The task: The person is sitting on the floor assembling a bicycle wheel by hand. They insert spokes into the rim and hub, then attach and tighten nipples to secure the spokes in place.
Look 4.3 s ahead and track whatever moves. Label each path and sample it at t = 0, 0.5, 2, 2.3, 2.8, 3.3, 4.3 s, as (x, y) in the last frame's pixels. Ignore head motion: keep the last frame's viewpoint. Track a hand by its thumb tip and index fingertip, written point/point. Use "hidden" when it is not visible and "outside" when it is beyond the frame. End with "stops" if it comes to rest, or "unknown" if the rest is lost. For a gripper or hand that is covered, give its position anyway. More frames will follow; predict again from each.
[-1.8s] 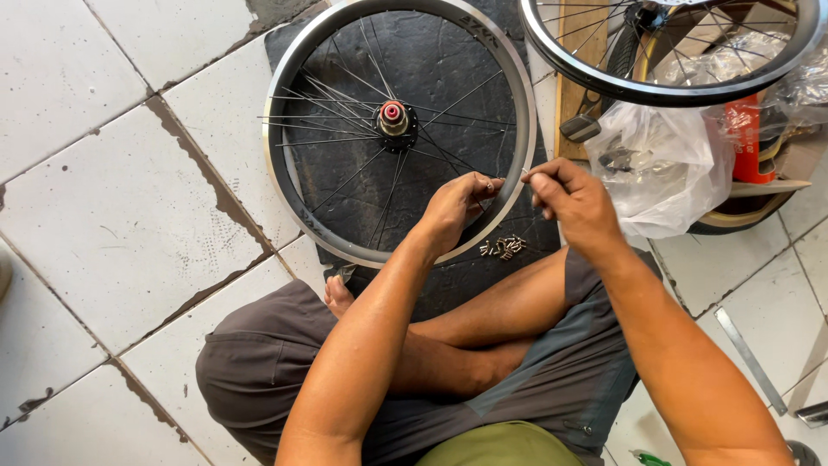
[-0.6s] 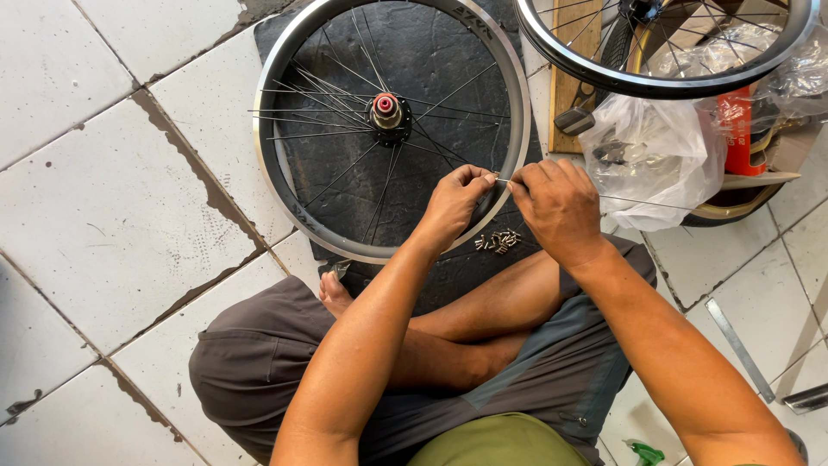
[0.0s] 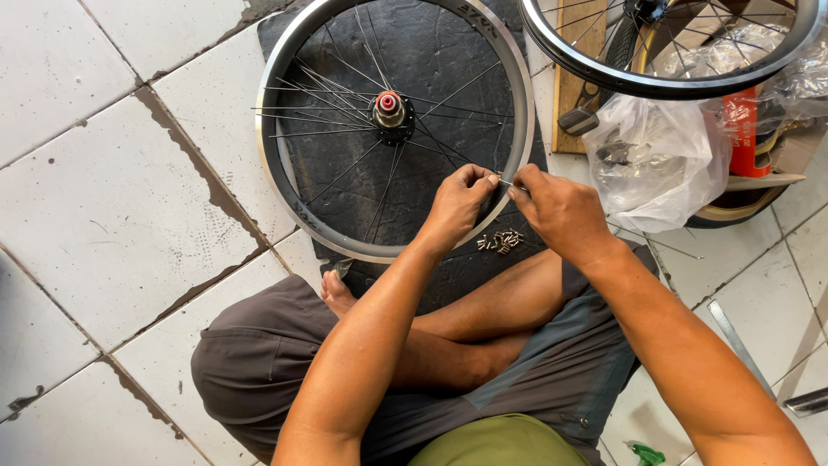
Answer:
spare spoke used as a nipple driver: (603, 223) (608, 213) (599, 234) (573, 215) (560, 159) stops
small silver spoke nipple: (502, 181) (505, 184) (504, 185) (517, 163) (541, 126) stops
left hand: (499, 181)/(500, 183) (500, 185)/(499, 185) (497, 180)/(499, 181) (491, 185)/(499, 181) (477, 180)/(471, 171) (487, 185)/(492, 182) (486, 183)/(492, 181)
right hand: (513, 187)/(521, 184) (518, 188)/(525, 189) (517, 194)/(522, 194) (517, 187)/(524, 195) (532, 152)/(535, 162) (536, 151)/(539, 160) (538, 149)/(543, 162)

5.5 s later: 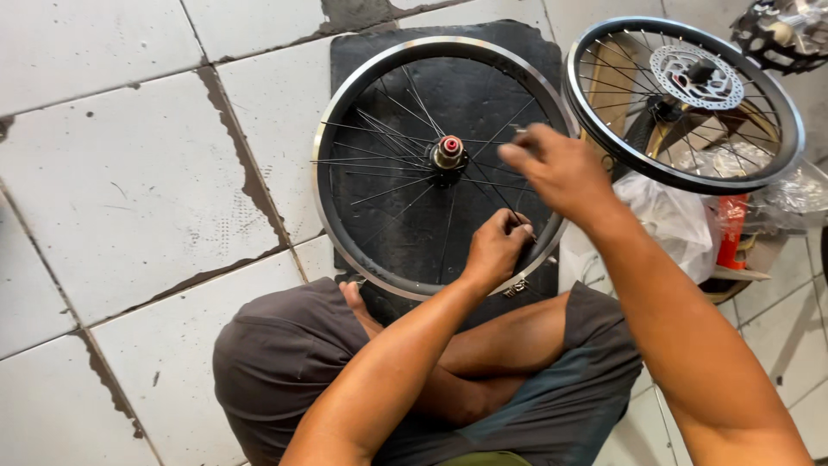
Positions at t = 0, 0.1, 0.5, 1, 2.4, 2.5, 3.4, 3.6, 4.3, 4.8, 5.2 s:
spare spoke used as a nipple driver: (554, 160) (562, 180) (588, 247) (597, 277) (587, 282) (586, 282) hidden hidden hidden (582, 280) (581, 279)
small silver spoke nipple: (517, 129) (530, 148) (573, 211) (576, 245) hidden hidden hidden hidden hidden hidden hidden
right hand: (500, 147)/(516, 149) (552, 162)/(570, 161) (559, 215)/(561, 248) (579, 257)/(566, 267) (553, 261)/(555, 275) (553, 257)/(553, 273) (543, 252)/(555, 275) (543, 253)/(559, 273) (535, 251)/(554, 276) (546, 253)/(554, 279) (549, 257)/(551, 264)

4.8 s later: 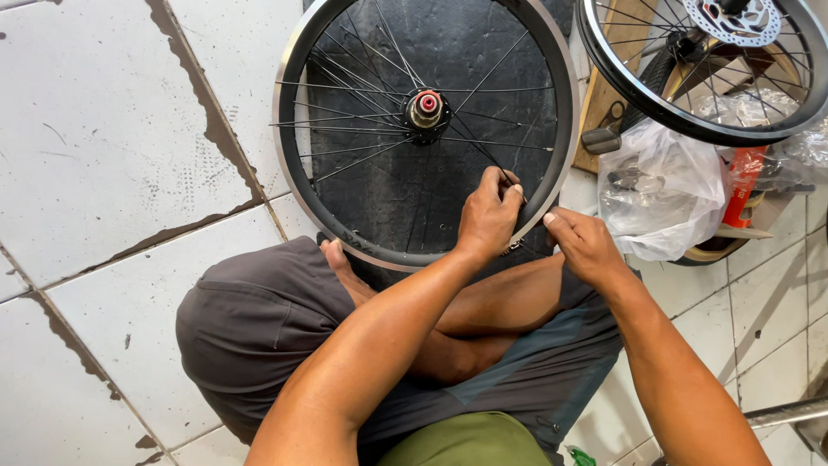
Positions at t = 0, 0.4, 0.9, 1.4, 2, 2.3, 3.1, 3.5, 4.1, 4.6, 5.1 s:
spare spoke used as a nipple driver: (581, 242) (579, 240) (579, 237) hidden hidden hidden hidden hidden hidden (564, 228) (561, 246)
left hand: (516, 188)/(515, 185) (516, 188)/(516, 186) (516, 188)/(516, 184) (539, 180)/(528, 178) (529, 181)/(533, 172) (530, 180)/(533, 167) (538, 176)/(535, 171) (535, 178)/(532, 171) (534, 173)/(529, 172) (534, 164)/(532, 160) (539, 163)/(533, 158)
right hand: (544, 212)/(551, 240) (547, 217)/(548, 224) (546, 216)/(551, 214) (545, 178)/(549, 198) (548, 176)/(550, 194) (553, 172)/(552, 190) (556, 176)/(559, 190) (564, 183)/(561, 189) (568, 193)/(566, 190) (548, 181)/(556, 175) (550, 176)/(561, 172)

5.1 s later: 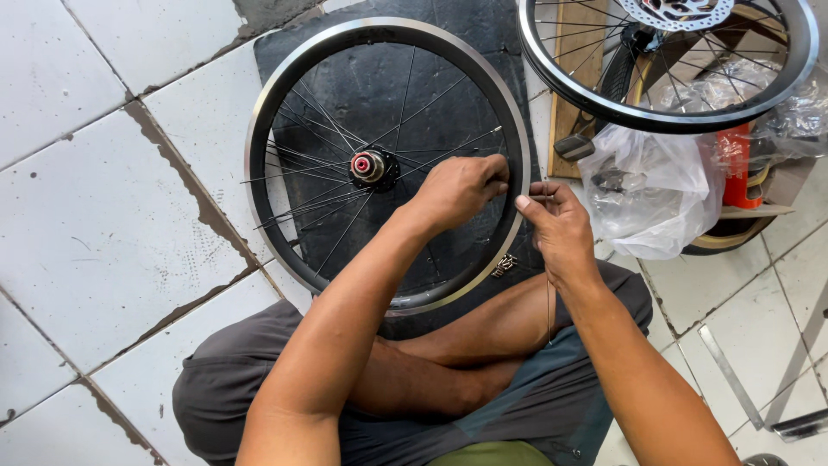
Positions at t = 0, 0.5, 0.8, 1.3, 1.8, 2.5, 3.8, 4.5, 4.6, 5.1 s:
partly laced bicycle wheel with red-capped hub: (386, 166) (386, 166) (386, 166) (386, 166) (385, 164) (397, 172) (398, 170) (402, 180) stops
spare spoke used as a nipple driver: (546, 263) (546, 264) (544, 264) (546, 265) (544, 266) (534, 272) (533, 282) stops
left hand: (504, 187)/(498, 183) (505, 193)/(499, 185) (502, 191)/(499, 188) (502, 184)/(498, 183) (499, 194)/(497, 184) (380, 195)/(368, 173) (419, 231)/(414, 220) (343, 225)/(342, 218) (381, 237)/(364, 223) (432, 222)/(423, 224)
right hand: (521, 196)/(533, 190) (521, 201)/(533, 195) (519, 202)/(530, 197) (518, 203)/(529, 197) (516, 202)/(527, 196) (500, 203)/(510, 194) (499, 222)/(503, 217) (516, 211)/(519, 211) stops

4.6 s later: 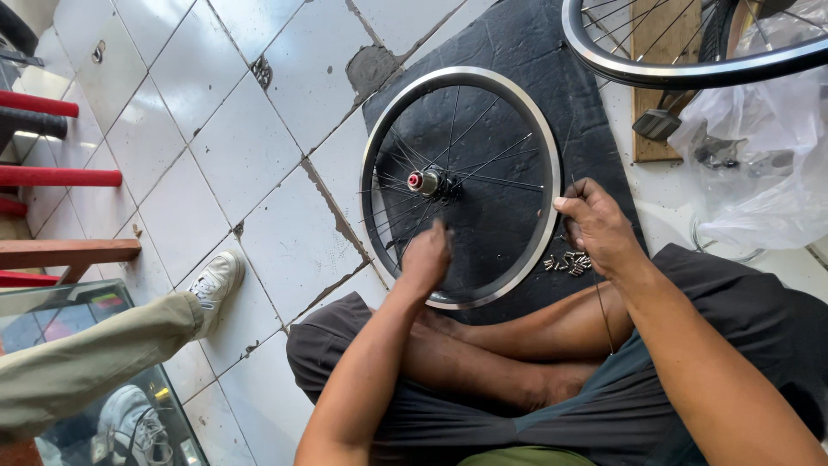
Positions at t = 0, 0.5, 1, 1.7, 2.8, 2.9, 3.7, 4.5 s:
spare spoke used as a nipple driver: (595, 273) (592, 272) (597, 262) (595, 263) (598, 265) (596, 266) (598, 266) (585, 256)
left hand: (452, 236)/(439, 225) (496, 220)/(495, 224) (543, 196)/(538, 196) (481, 216)/(498, 227) (441, 229)/(433, 226) (455, 238)/(447, 232) (480, 224)/(494, 211) (504, 234)/(507, 238)
right hand: (556, 198)/(564, 198) (553, 202)/(562, 202) (558, 198)/(566, 196) (558, 193)/(569, 194) (557, 195)/(571, 192) (553, 196)/(569, 194) (559, 199)/(573, 198) (555, 180)/(567, 182)

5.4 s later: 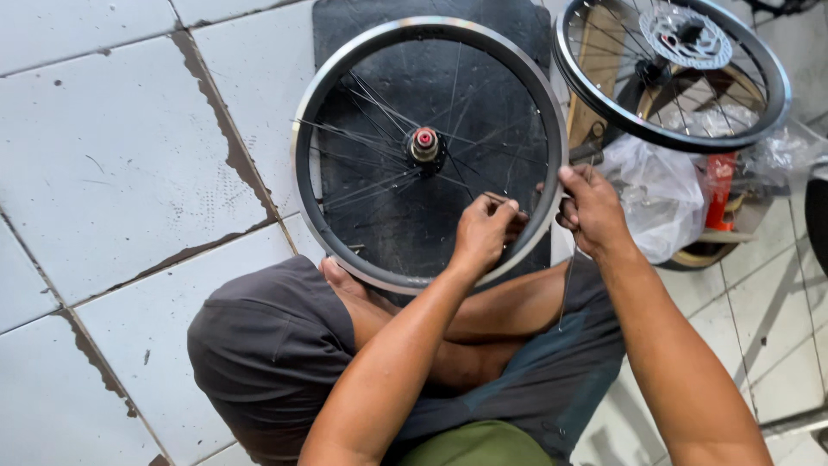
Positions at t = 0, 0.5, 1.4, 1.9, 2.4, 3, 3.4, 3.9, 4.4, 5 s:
spare spoke used as a nipple driver: (573, 249) (585, 262) (607, 287) (560, 247) (579, 240) (597, 257) (603, 246) (598, 246) (581, 246) (600, 265)
small silver spoke nipple: hidden hidden hidden hidden hidden (524, 217) (522, 215) (523, 214) (550, 202) (557, 223)
right hand: (563, 164)/(565, 173) (516, 257)/(524, 248) (572, 215)/(576, 214) (521, 203)/(519, 206) (575, 191)/(548, 184) (536, 221)/(541, 219) (532, 220)/(542, 220) (542, 215)/(540, 215) (554, 218)/(552, 219) (566, 235)/(565, 235)

